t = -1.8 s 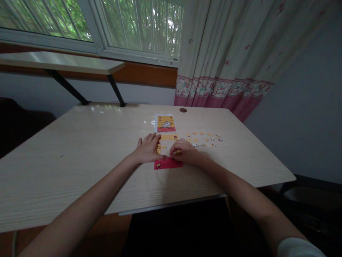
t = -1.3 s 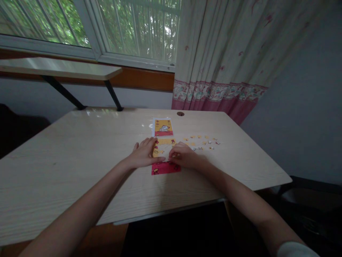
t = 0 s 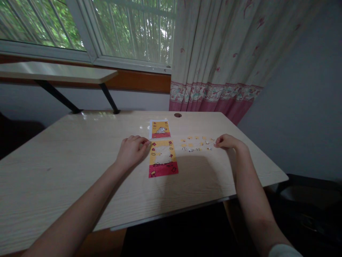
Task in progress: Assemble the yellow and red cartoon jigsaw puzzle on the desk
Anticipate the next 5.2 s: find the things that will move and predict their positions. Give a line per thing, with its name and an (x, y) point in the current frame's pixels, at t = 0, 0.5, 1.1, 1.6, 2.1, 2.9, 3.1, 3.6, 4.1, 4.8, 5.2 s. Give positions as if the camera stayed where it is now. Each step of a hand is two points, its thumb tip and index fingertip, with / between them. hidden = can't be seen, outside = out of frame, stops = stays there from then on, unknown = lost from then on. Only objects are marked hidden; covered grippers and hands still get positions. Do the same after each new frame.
white jigsaw piece with red and black marks: (215, 145) (215, 145) (215, 145) (215, 145) (214, 144) (197, 137) (178, 143) (198, 146) (216, 145) stops
left hand: (149, 143)/(148, 144) (149, 143)/(149, 145) (149, 143)/(149, 145) (149, 143)/(148, 145) (148, 143)/(147, 144) (153, 145)/(154, 146) (160, 151)/(162, 151) (155, 147)/(157, 147) (152, 145)/(153, 145) stops
right hand: (213, 147)/(219, 147) (215, 143)/(221, 145) (216, 140)/(216, 140) (212, 139)/(213, 139) (213, 141)/(214, 140) (198, 136)/(199, 136) (180, 142)/(181, 141) (199, 146)/(198, 146) (218, 145)/(218, 146) (182, 155)/(181, 156) (189, 150)/(184, 153)

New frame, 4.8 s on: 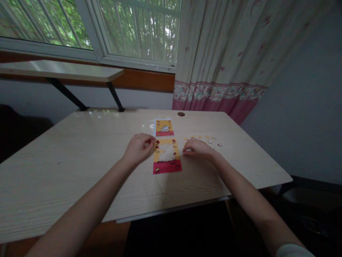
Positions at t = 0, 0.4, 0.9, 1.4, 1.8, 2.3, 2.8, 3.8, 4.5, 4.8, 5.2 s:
white jigsaw piece with black markings: (200, 148) (200, 148) (200, 148) (200, 148) (201, 148) (195, 143) (170, 149) (167, 151) (163, 159) stops
left hand: (155, 142)/(155, 143) (155, 142)/(156, 143) (154, 142)/(155, 143) (154, 142)/(154, 143) (155, 143)/(156, 143) (156, 144)/(158, 144) (167, 151)/(168, 153) (158, 148)/(157, 138) (159, 158)/(158, 143) stops
right hand: (184, 154)/(183, 154) (192, 149)/(186, 152) (206, 141)/(203, 142) (203, 151)/(202, 149) (205, 152)/(201, 149) (198, 148)/(196, 146) (168, 152)/(171, 148) (170, 151)/(171, 152) (166, 159)/(167, 158) (166, 161)/(166, 161) (167, 161)/(166, 161)

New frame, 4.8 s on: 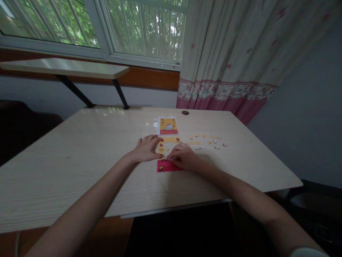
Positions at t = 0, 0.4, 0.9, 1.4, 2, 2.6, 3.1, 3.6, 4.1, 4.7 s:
white jigsaw piece with red and black marks: (225, 145) (225, 145) (225, 145) (224, 145) (216, 145) hidden hidden hidden (211, 150) (211, 150)
white jigsaw piece with black lines: (189, 150) (189, 150) (189, 150) (189, 150) (189, 150) (189, 150) (189, 150) (184, 146) (173, 146) (174, 147)
left hand: (162, 156)/(162, 141) (161, 155)/(162, 139) (161, 154)/(161, 139) (161, 150)/(160, 139) (161, 148)/(160, 138) (161, 148)/(161, 138) (162, 148)/(161, 138) (164, 144)/(164, 143) (172, 150)/(171, 151) (167, 145)/(166, 140)
right hand: (170, 159)/(169, 159) (171, 160)/(169, 159) (222, 138)/(223, 139) (225, 147)/(224, 145) (217, 146)/(217, 145) (192, 153)/(188, 149) (191, 153)/(189, 150) (183, 148)/(184, 146) (174, 146)/(175, 145) (175, 149)/(175, 146)

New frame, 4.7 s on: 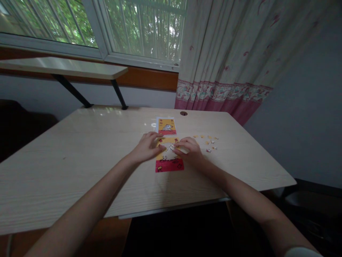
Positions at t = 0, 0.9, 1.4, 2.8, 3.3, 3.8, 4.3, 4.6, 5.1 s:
white jigsaw piece with black lines: (172, 148) (168, 156) (168, 156) (168, 153) (168, 155) stops
left hand: (165, 146)/(164, 140) (162, 155)/(159, 138) (161, 155)/(159, 138) (162, 150)/(158, 136) (162, 156)/(157, 137) (162, 155)/(157, 137) (161, 150)/(157, 136) stops
right hand: (173, 150)/(173, 146) (170, 158)/(171, 155) (170, 158)/(171, 155) (170, 156)/(171, 152) (170, 158)/(172, 156) (168, 157)/(171, 159) (187, 143)/(185, 144) (218, 143)/(218, 144) (216, 151)/(214, 149)

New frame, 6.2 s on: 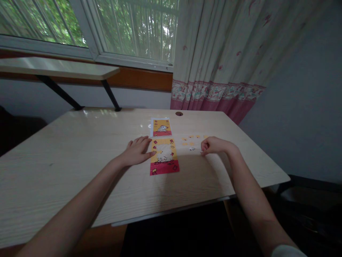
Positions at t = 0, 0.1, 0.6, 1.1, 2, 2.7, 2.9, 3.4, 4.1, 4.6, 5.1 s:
white jigsaw piece with red and black marks: (203, 153) (203, 154) (201, 153) (201, 153) (203, 151) (201, 151) (184, 146) (166, 149) stops
left hand: (156, 152)/(151, 140) (156, 152)/(152, 141) (155, 152)/(151, 140) (155, 152)/(151, 141) (155, 152)/(152, 141) (154, 147)/(150, 137) (155, 144)/(155, 142) (162, 149)/(163, 151) (160, 149)/(162, 151) (163, 148)/(163, 150) (163, 147)/(163, 152)
right hand: (203, 155)/(204, 152) (204, 155)/(203, 153) (217, 140)/(216, 141) (216, 141)/(214, 141) (207, 150)/(202, 150) (203, 154)/(203, 153) (186, 147)/(187, 146) (167, 149)/(167, 147) (167, 149)/(166, 146) (168, 148)/(169, 149) (165, 152)/(166, 148)

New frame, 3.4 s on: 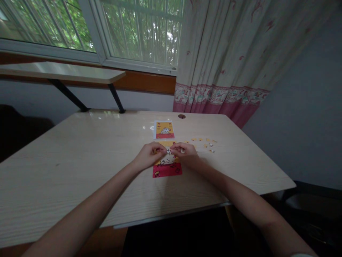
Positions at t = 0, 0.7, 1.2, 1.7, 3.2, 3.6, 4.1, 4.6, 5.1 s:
left hand: (165, 152)/(166, 153) (163, 151)/(164, 154) (165, 151)/(165, 153) (166, 150)/(165, 155) (165, 150)/(165, 153) (163, 148)/(164, 150) (164, 152)/(158, 140) stops

